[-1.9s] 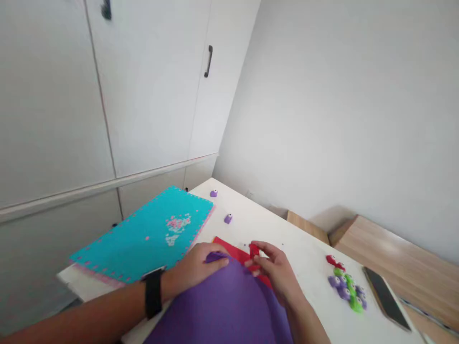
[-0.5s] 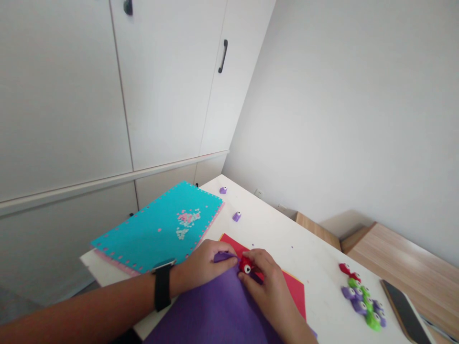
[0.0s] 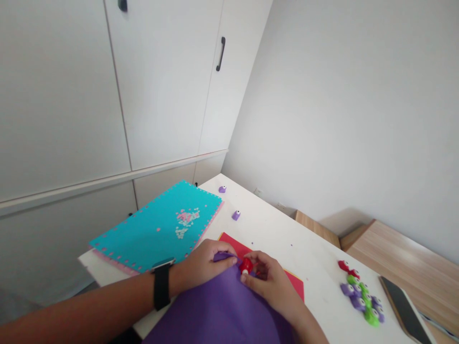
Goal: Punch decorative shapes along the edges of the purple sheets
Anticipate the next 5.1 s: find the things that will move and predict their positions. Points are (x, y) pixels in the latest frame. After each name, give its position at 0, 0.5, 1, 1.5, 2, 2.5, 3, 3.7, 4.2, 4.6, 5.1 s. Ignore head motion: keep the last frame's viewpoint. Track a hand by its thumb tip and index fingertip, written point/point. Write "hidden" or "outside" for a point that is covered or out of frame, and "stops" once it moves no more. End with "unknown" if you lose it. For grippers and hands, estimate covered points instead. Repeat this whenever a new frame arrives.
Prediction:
purple paper sheet: (219, 313) (219, 315) (217, 315) (219, 315) (227, 319) (232, 318) (241, 311) (237, 310) (225, 311) (220, 312) (220, 316)
red craft punch: (246, 267) (245, 268) (246, 266) (252, 257) (275, 237) (269, 232) stops
red craft punch: (344, 266) (344, 266) (344, 266) (344, 266) (344, 266) (344, 266) (344, 266) (343, 259) (262, 262) (253, 267) (255, 266)
right hand: (242, 278)/(243, 262) (241, 279)/(242, 270) (239, 274)/(241, 275) (252, 260)/(248, 252) (267, 236)/(269, 236) (290, 226)/(291, 224) unknown

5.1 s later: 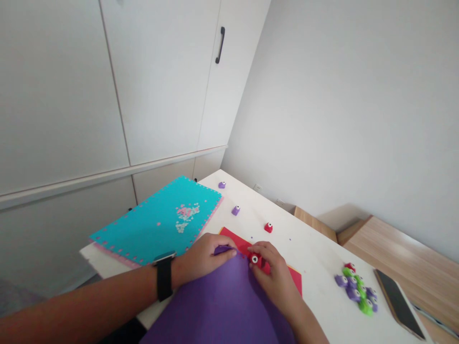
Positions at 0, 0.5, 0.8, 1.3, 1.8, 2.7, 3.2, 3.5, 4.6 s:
right hand: (256, 264)/(246, 252) (257, 264)/(246, 252) (257, 264)/(247, 250) (258, 264)/(247, 251) (257, 264)/(245, 251) (258, 263)/(245, 253) (256, 261)/(243, 248) (254, 261)/(242, 248) (251, 272)/(249, 255)

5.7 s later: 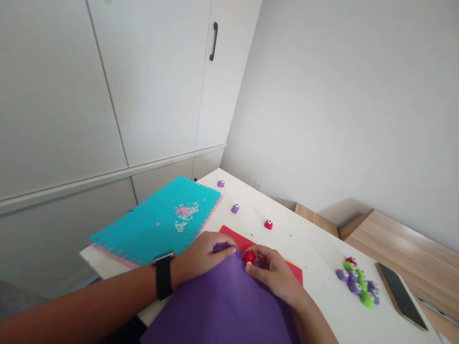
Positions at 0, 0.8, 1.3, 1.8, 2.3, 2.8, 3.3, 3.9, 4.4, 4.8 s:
purple paper sheet: (222, 304) (218, 304) (220, 303) (228, 304) (233, 298) (241, 293) (238, 298) (227, 300) (225, 302) (225, 304)
red craft punch: (249, 258) (247, 260) (252, 253) (288, 236) (278, 229) stops
purple craft punch: (342, 274) (342, 274) (342, 274) (342, 274) (342, 274) (342, 274) (345, 272) (260, 253) (258, 256) (259, 258)
right hand: (246, 269)/(245, 262) (243, 265)/(242, 263) (251, 260)/(249, 246) (281, 235)/(282, 233) (279, 228)/(281, 224) (347, 260)/(347, 261) (341, 272)/(337, 267) (263, 260)/(256, 251) stops

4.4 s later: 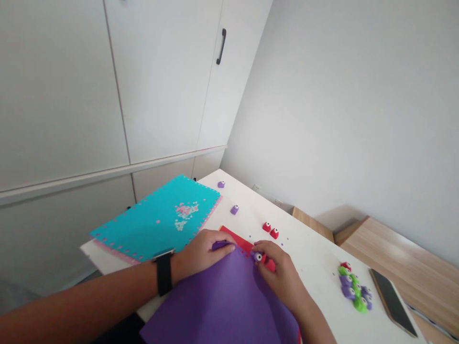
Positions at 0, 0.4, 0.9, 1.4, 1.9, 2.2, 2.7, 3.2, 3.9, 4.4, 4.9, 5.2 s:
purple craft punch: (257, 256) (258, 258) (255, 259) (252, 259) (252, 256) (251, 258) (254, 260) (255, 257) (255, 259) (254, 262) (252, 263) (251, 265)
right hand: (264, 262)/(252, 252) (264, 263)/(251, 253) (265, 266)/(248, 254) (262, 267)/(244, 254) (258, 262)/(242, 251) (257, 262)/(240, 252) (257, 265)/(246, 254) (257, 258)/(250, 250) (255, 269)/(253, 253) (254, 271)/(252, 255) (251, 273)/(249, 259) (249, 274)/(248, 263)

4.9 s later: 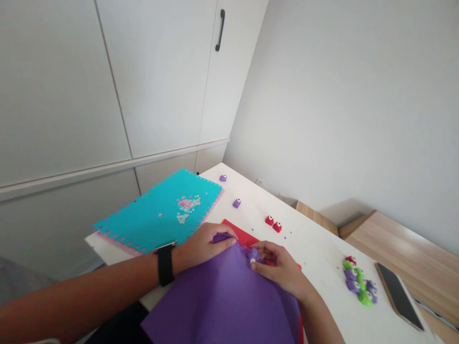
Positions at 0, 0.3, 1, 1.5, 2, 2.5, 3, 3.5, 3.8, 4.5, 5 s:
purple paper sheet: (224, 297) (223, 297) (220, 296) (219, 293) (222, 284) (221, 288) (222, 287) (231, 289) (234, 285) (251, 279) (247, 280)
purple craft punch: (253, 256) (253, 258) (249, 255) (250, 254) (250, 254) (250, 254) (253, 252) (300, 231) (297, 235) (291, 234) (291, 234)
left hand: (236, 240)/(238, 243) (236, 240)/(238, 243) (235, 240)/(237, 243) (234, 240)/(235, 243) (237, 246)/(243, 229) (247, 271)/(251, 255) (243, 263)/(245, 253) (243, 259)/(247, 253) (243, 256)/(248, 254) (241, 252)/(248, 252) (245, 253)/(246, 256)
right hand: (252, 266)/(251, 251) (251, 266)/(250, 255) (247, 261)/(245, 251) (246, 261)/(244, 253) (246, 261)/(245, 249) (247, 265)/(242, 250) (247, 261)/(247, 254) (301, 231)/(298, 229) (294, 236)/(297, 234) (351, 257)/(357, 254) (345, 264)/(347, 259)

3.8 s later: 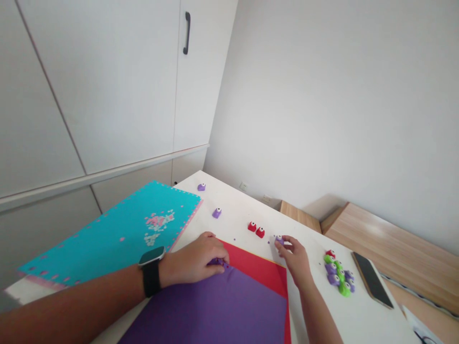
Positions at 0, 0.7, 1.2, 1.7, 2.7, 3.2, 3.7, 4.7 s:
purple paper sheet: (215, 309) (234, 297) (229, 299) (224, 297) (220, 292) (223, 298) (210, 306) (195, 316)
red craft punch: (252, 226) (252, 226) (252, 226) (252, 226) (226, 216) (216, 217) stops
red craft punch: (260, 232) (260, 232) (260, 232) (260, 232) (234, 215) (224, 215) stops
purple craft punch: (279, 241) (273, 240) (273, 240) (270, 240) (230, 224) (221, 224) stops
green craft punch: (328, 259) (328, 259) (327, 258) (297, 246) (236, 223) (249, 223) (240, 256) (231, 264)
right hand: (278, 241)/(280, 238) (331, 253)/(336, 248) (327, 259)/(328, 254) (279, 244)/(277, 243) (238, 223)/(237, 220) (252, 224)/(251, 219) (242, 263)/(238, 248) (233, 272)/(225, 257)

